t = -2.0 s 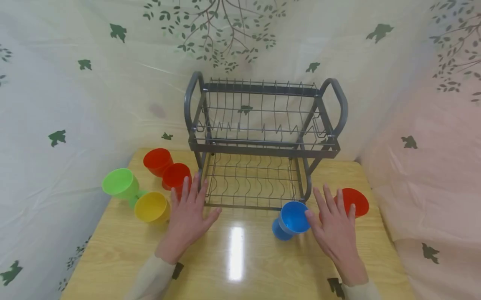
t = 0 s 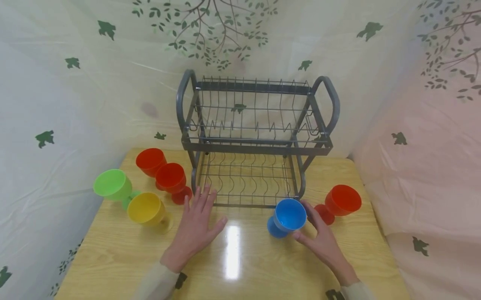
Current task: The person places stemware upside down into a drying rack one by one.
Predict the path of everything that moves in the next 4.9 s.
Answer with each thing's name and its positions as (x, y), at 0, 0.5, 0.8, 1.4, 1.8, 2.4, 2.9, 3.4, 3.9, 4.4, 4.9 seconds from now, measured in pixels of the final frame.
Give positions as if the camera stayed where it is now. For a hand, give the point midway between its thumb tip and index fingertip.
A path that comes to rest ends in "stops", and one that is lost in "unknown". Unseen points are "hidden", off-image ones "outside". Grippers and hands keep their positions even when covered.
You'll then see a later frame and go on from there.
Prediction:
blue plastic wine glass: (286, 218) (286, 218) (287, 218) (278, 215) (270, 212) (258, 211) (255, 214) (254, 215) (254, 216) (251, 213) (250, 213)
left hand: (221, 204) (223, 206) (222, 206) (219, 204) (220, 204) (229, 204) (238, 210) (242, 214) (243, 215) (237, 212) (226, 210)
right hand: (299, 215) (298, 216) (295, 217) (283, 213) (272, 212) (260, 212) (251, 214) (246, 217) (244, 218) (250, 216) (277, 209)

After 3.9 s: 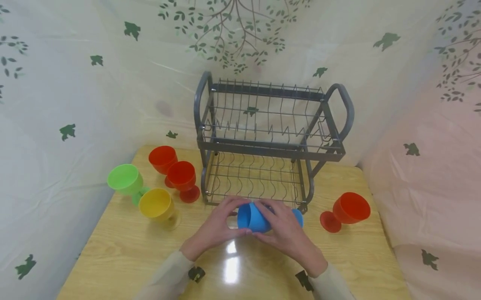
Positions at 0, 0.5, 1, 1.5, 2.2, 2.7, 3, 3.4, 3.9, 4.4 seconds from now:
blue plastic wine glass: (264, 217) (261, 214) (259, 213) (258, 209) (263, 207) (266, 208) (268, 208) (272, 209) (284, 207) (302, 205)
left hand: (253, 216) (246, 212) (236, 210) (233, 205) (237, 204) (241, 205) (242, 204) (246, 204) (248, 205) (229, 195)
right hand: (254, 218) (260, 217) (287, 211) (303, 206) (285, 212) (274, 211) (272, 212) (274, 212) (285, 213) (300, 209)

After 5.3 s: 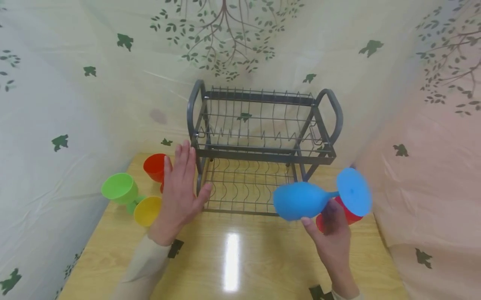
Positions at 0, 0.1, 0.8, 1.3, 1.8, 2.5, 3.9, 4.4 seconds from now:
blue plastic wine glass: (316, 198) (320, 197) (349, 171) (362, 142) (364, 116) (351, 94) (316, 101) (311, 106)
right hand: (313, 207) (317, 205) (344, 181) (355, 152) (356, 128) (348, 107) (320, 107) (314, 111)

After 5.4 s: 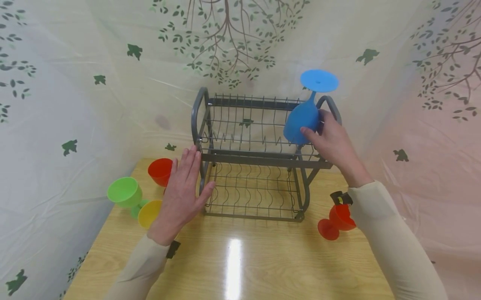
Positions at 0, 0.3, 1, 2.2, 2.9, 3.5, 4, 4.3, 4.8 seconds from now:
right hand: (311, 118) (311, 118) (312, 115) (329, 131) (312, 165) (303, 188) (295, 196) (290, 199) (280, 210)

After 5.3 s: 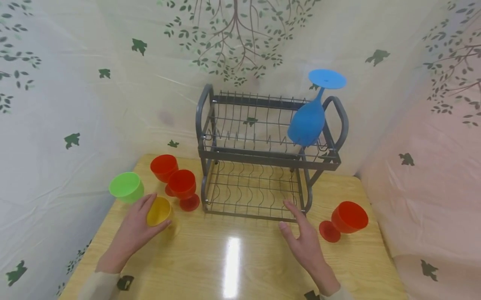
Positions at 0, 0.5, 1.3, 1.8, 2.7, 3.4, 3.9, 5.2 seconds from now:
yellow plastic wine glass: (161, 214) (163, 217) (178, 220) (192, 220) (217, 223) (231, 221) (234, 219) (246, 216)
left hand: (164, 207) (167, 209) (175, 212) (183, 214) (200, 214) (208, 212) (210, 210) (219, 211)
right hand: (283, 212) (282, 212) (282, 213) (280, 213) (278, 212) (284, 213) (286, 216) (261, 232)

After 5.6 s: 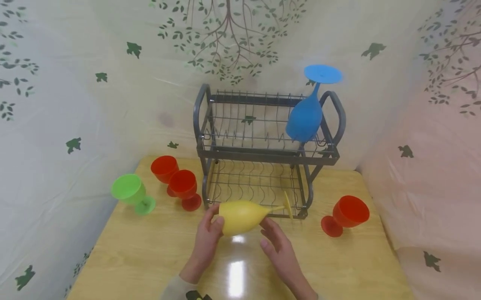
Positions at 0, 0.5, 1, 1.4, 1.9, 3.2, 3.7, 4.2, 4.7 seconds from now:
yellow plastic wine glass: (250, 215) (254, 215) (256, 215) (260, 214) (269, 211) (296, 183) (308, 168) (317, 140) (304, 113)
left hand: (224, 211) (230, 214) (231, 214) (237, 218) (234, 212) (208, 168) (210, 166) unknown
right hand: (262, 228) (264, 222) (264, 221) (267, 220) (278, 215) (301, 190) (312, 173) (320, 147) (305, 118)

